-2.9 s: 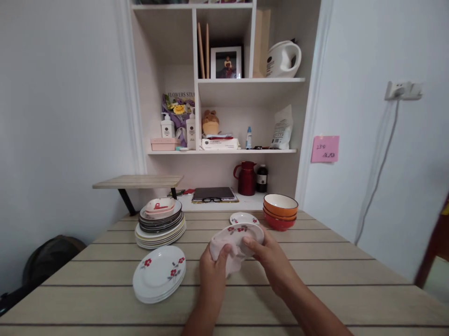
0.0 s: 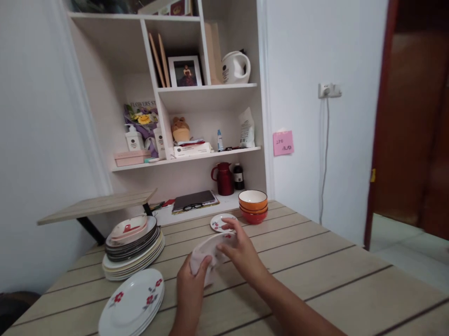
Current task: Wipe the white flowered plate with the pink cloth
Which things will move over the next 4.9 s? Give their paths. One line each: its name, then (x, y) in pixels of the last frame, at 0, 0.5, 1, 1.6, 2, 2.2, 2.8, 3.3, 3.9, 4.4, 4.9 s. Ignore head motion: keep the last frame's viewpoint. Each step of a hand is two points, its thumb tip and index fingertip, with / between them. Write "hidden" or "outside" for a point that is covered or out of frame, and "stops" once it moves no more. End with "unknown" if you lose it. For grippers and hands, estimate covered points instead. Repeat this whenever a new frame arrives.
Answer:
small white flowered plate: (215, 249) (217, 251) (214, 258) (211, 253) (209, 246) (216, 250) (215, 254) (214, 260) (215, 253) (210, 254) (211, 251)
pink cloth: (204, 259) (202, 260) (203, 261) (200, 268) (196, 256) (206, 261) (206, 262) (203, 261) (204, 266) (199, 267) (200, 264)
left hand: (210, 254)/(206, 257) (210, 258)/(207, 253) (206, 253)/(201, 244) (203, 252)/(201, 250) (201, 255)/(198, 247) (205, 263)/(209, 254) (213, 260)/(212, 255) (205, 252)/(202, 250) (205, 252)/(205, 253) (199, 252)/(199, 255) (202, 252)/(200, 254)
right hand: (221, 246)/(221, 225) (224, 248)/(221, 252) (217, 253)/(213, 245) (214, 249)/(213, 241) (219, 248)/(218, 224) (224, 245)/(217, 235) (221, 251)/(215, 252) (220, 243)/(219, 246) (222, 239)/(219, 235) (215, 255)/(214, 236) (220, 249)/(219, 237)

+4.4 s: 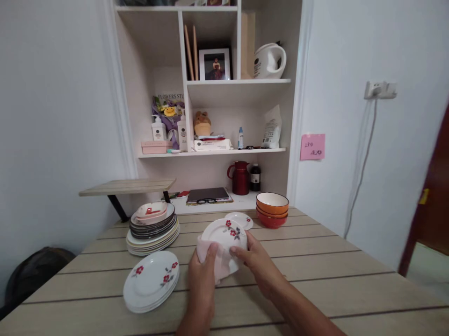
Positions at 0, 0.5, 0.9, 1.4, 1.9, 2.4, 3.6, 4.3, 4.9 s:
small white flowered plate: (224, 247) (226, 244) (231, 242) (232, 258) (230, 253) (234, 247) (225, 255) (230, 242) (226, 244)
pink cloth: (213, 258) (215, 254) (220, 251) (222, 257) (218, 255) (222, 254) (214, 251) stops
left hand: (215, 243)/(213, 246) (218, 243)/(215, 245) (226, 250)/(223, 246) (227, 248)/(224, 248) (223, 246)/(219, 247) (227, 253)/(226, 251) (218, 243)/(212, 240) (219, 249)/(216, 245) (214, 254)/(218, 247)
right hand: (231, 248)/(230, 231) (235, 244)/(234, 232) (238, 244)/(233, 234) (236, 242)/(240, 249) (234, 245)/(233, 239) (238, 248)/(236, 248) (228, 250)/(224, 242) (235, 246)/(234, 234) (238, 244)/(232, 232)

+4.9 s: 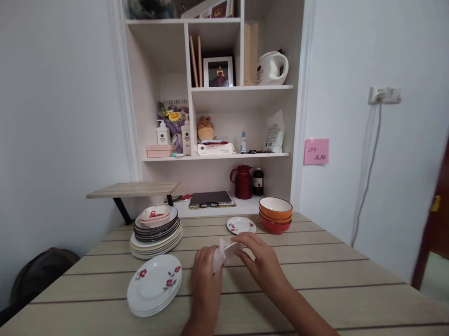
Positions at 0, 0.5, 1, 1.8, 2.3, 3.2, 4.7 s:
small white flowered plate: (229, 248) (236, 258) (234, 267) (232, 266) (230, 257) (237, 258) (234, 262)
pink cloth: (219, 256) (226, 260) (223, 259) (220, 258) (217, 256) (229, 261) (224, 258)
left hand: (217, 258)/(221, 251) (227, 263)/(229, 257) (228, 253)/(223, 249) (224, 251)/(218, 247) (223, 247)/(216, 243) (224, 261)/(230, 256) (230, 254)/(224, 249)
right hand: (241, 249)/(234, 236) (238, 253)/(233, 257) (237, 247)/(240, 254) (236, 250)/(234, 247) (237, 244)/(234, 238) (242, 256)/(233, 258) (238, 246)/(243, 255)

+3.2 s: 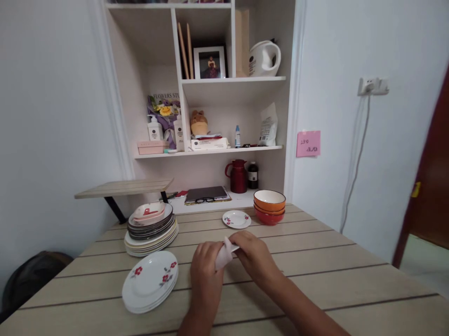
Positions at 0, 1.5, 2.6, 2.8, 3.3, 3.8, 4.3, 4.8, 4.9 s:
pink cloth: (224, 254) (219, 251) (220, 249) (221, 252) (215, 250) (213, 251) (217, 250) stops
left hand: (219, 254)/(225, 248) (225, 247)/(219, 243) (222, 249)/(220, 246) (220, 252)/(222, 249) (221, 247)/(215, 242) (217, 243)/(211, 240) (222, 250)/(219, 248) (223, 248)/(218, 245) (222, 247)/(217, 245)
right hand: (237, 248)/(228, 250) (232, 239)/(238, 247) (238, 244)/(227, 237) (235, 247)/(227, 244) (231, 242)/(234, 248) (232, 236)/(229, 236) (237, 244)/(228, 241) (232, 243)/(237, 248) (232, 240)/(238, 244)

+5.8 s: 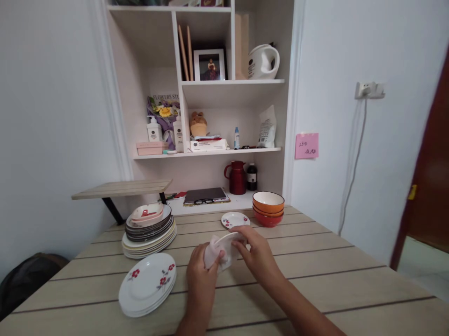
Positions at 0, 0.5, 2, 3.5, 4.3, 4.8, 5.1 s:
right hand: (236, 242)/(230, 234) (235, 251)/(224, 243) (232, 237)/(228, 229) (237, 241)/(230, 229) (231, 243)/(237, 254) (237, 232)/(229, 231) (234, 234)/(228, 230)

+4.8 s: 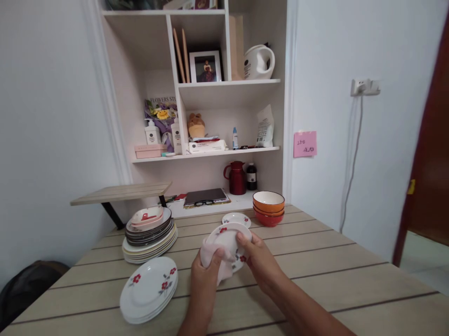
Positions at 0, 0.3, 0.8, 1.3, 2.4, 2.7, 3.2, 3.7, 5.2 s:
left hand: (222, 248)/(219, 249) (220, 248)/(218, 252) (223, 254)/(220, 252) (224, 256)/(220, 252) (215, 248)/(209, 248) (218, 251)/(210, 248) (222, 254)/(217, 252) stops
right hand: (238, 234)/(230, 233) (236, 235)/(229, 232) (237, 244)/(235, 239) (240, 243)/(238, 245) (229, 245)/(230, 232) (234, 245)/(235, 229) (236, 243)/(236, 238) (238, 236)/(236, 237) (239, 240)/(230, 227)

